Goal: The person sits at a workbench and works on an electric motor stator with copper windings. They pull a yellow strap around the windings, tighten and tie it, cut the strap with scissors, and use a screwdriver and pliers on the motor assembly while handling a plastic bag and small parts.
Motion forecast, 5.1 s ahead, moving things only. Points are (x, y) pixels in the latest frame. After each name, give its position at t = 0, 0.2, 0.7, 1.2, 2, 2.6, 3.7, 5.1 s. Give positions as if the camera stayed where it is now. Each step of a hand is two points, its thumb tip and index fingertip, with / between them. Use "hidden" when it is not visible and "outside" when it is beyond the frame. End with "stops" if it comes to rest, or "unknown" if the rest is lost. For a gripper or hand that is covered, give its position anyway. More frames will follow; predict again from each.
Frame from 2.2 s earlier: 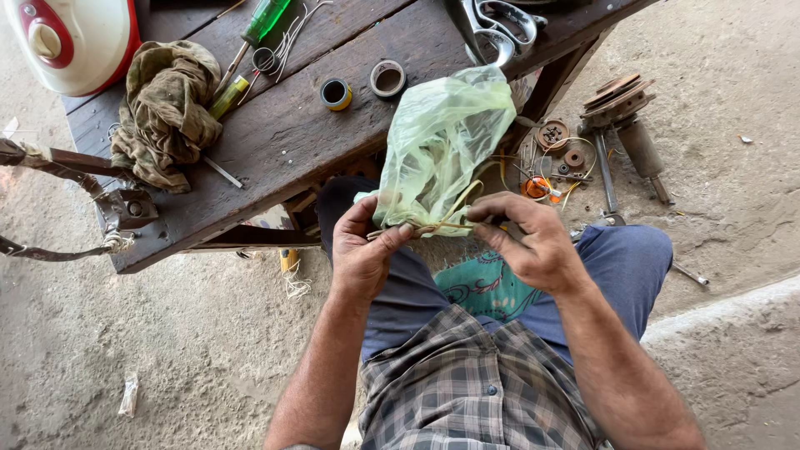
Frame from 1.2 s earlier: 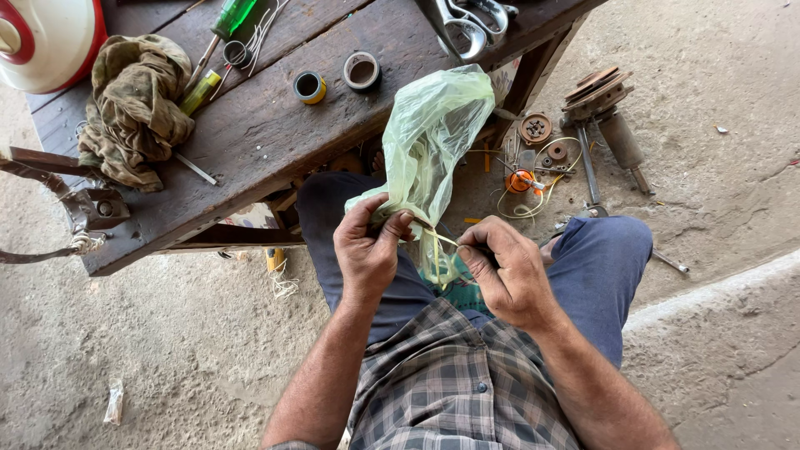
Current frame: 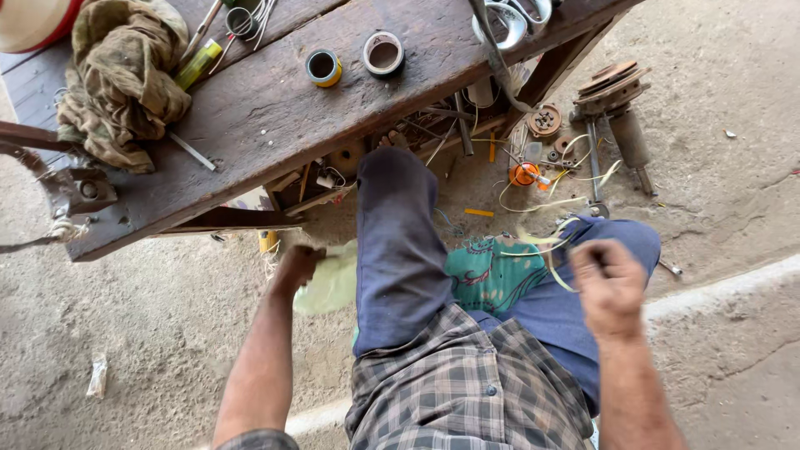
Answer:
pale green plastic bag: (329, 280) (327, 181) hidden hidden hidden hidden hidden hidden
thin yellow strap: (548, 244) (497, 242) (541, 235) (668, 244) (695, 243) (577, 170) (587, 119) hidden
left hand: (335, 241)/(327, 258) (307, 139)/(308, 147) (396, 200)/(394, 187) (432, 214)/(437, 210) (536, 289)/(534, 183) (478, 203)/(478, 209) (500, 159)/(512, 155) unknown
right hand: (577, 251)/(578, 255) (531, 266)/(530, 266) (583, 238)/(582, 230) outside outside (736, 129)/(741, 128) (606, 211)/(733, 144) unknown

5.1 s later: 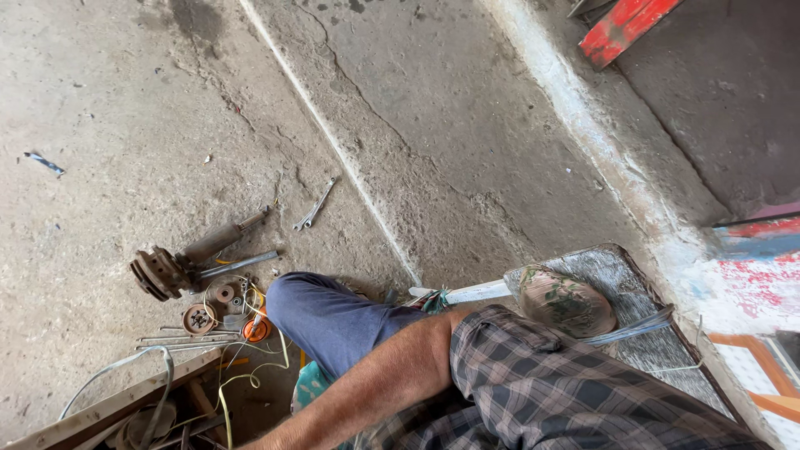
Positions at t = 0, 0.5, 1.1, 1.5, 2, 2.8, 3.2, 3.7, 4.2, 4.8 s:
thin yellow strap: hidden hidden outside outside outside outside outside outside (242, 401) (245, 411)

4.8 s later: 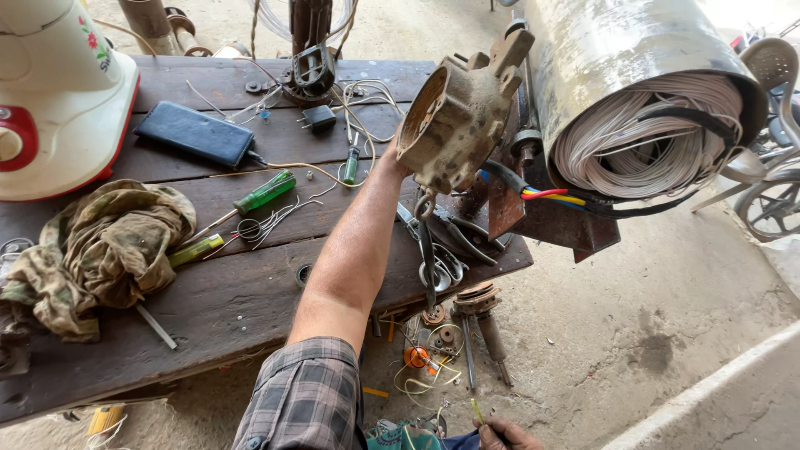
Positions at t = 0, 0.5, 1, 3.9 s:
thin yellow strap: (476, 411) (613, 407) (544, 402) (619, 307)
green-handled screwdriver with metal collar: hidden (363, 230) (546, 382) (691, 265)
left hand: (457, 65)/(475, 64) (329, 190)/(341, 185) (526, 320)/(531, 314) unknown
right hand: (475, 415)/(472, 406) (629, 415)/(630, 399) (529, 389)/(560, 364) (685, 270)/(683, 250)

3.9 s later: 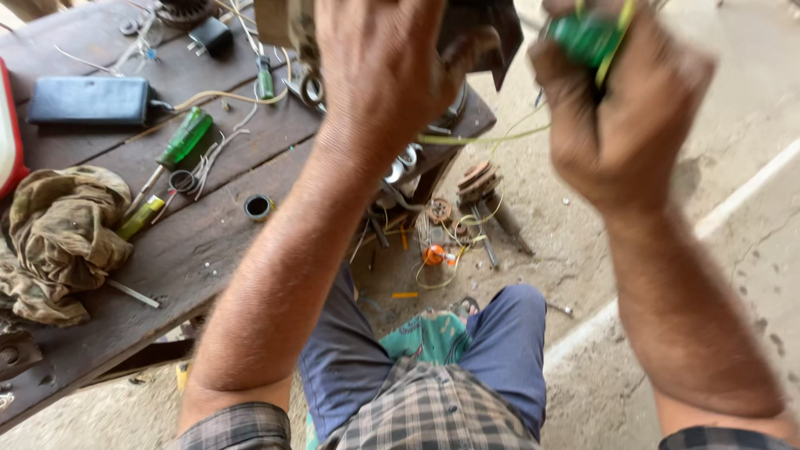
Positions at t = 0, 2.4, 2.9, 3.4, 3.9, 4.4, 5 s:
thin yellow strap: (531, 127) hidden hidden (515, 50) (522, 76) (487, 82) (498, 108)
green-handled screwdriver with metal collar: (578, 37) hidden hidden (486, 69) (499, 77) (471, 85) (482, 99)

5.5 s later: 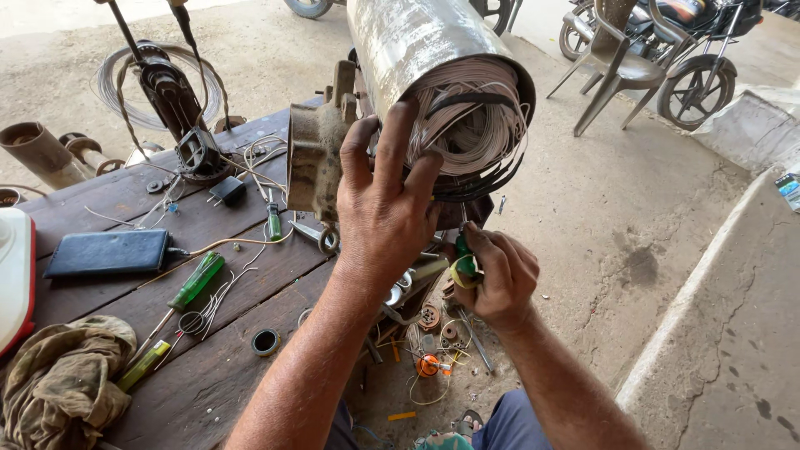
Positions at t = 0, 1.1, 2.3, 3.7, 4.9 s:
thin yellow strap: (460, 275) (444, 260) (432, 262) (508, 397) (525, 432)
green-handled screwdriver with metal collar: (464, 254) (464, 238) (463, 238) (461, 232) (461, 232)
left hand: (424, 190)/(431, 158) (422, 197)/(434, 158) (413, 187)/(424, 159) (535, 344)/(526, 326) (504, 335)/(505, 329)
right hand: (446, 247)/(464, 225) (452, 243)/(466, 211) (447, 218)/(462, 207) (520, 339)/(504, 319) (511, 339)/(520, 327)

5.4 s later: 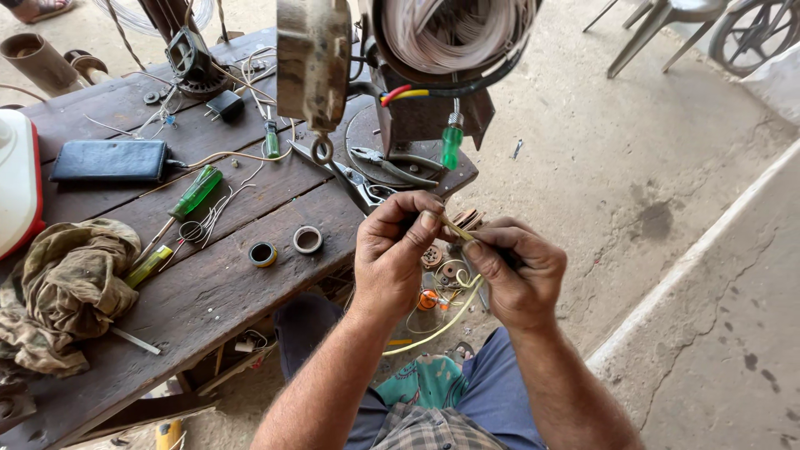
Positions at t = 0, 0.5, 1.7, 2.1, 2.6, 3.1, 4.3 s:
thin yellow strap: (469, 285) (516, 80) (502, 72) (490, 217) (494, 212) (524, 219) (532, 154)
green-handled screwdriver with metal collar: (451, 140) (451, 140) (451, 140) (451, 140) (451, 140) (476, 159) (418, 180)
left hand: (435, 216)/(438, 205) (456, 214)/(448, 201) (397, 235)/(395, 229) (408, 240)/(407, 234) (430, 221)/(421, 197) (478, 162)/(487, 124) (465, 166)/(451, 174)
right hand: (473, 244)/(477, 237) (505, 66)/(506, 71) (492, 47)/(492, 52) (488, 43)/(490, 52) (493, 40)/(503, 38) (477, 39)/(496, 42) (463, 56)/(452, 19)

